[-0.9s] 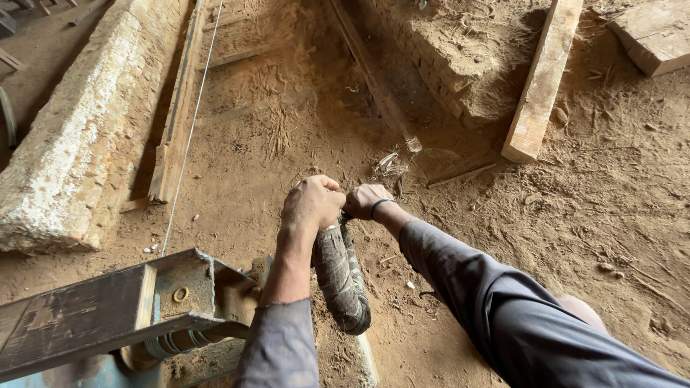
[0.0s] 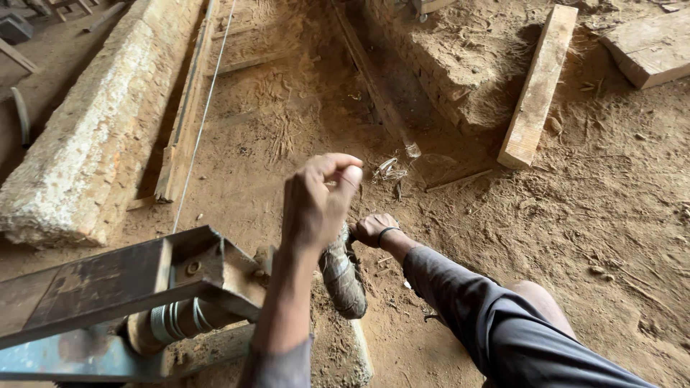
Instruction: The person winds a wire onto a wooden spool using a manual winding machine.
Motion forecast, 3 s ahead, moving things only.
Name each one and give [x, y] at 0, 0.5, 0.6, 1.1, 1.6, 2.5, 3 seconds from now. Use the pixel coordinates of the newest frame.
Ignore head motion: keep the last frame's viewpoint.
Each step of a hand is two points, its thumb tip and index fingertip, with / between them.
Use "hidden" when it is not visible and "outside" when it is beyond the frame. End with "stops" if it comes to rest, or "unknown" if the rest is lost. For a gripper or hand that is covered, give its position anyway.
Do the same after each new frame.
cloth-wrapped crank wheel with handle: [340, 254] [336, 237] [336, 239] [337, 234] [330, 236] [326, 256] [323, 254]
right hand: [351, 228]/[366, 240] [354, 245]/[370, 253] [355, 243]/[374, 258] [361, 250]/[378, 267] [361, 267]/[379, 283] [357, 303]/[367, 300] [363, 311]/[365, 303]

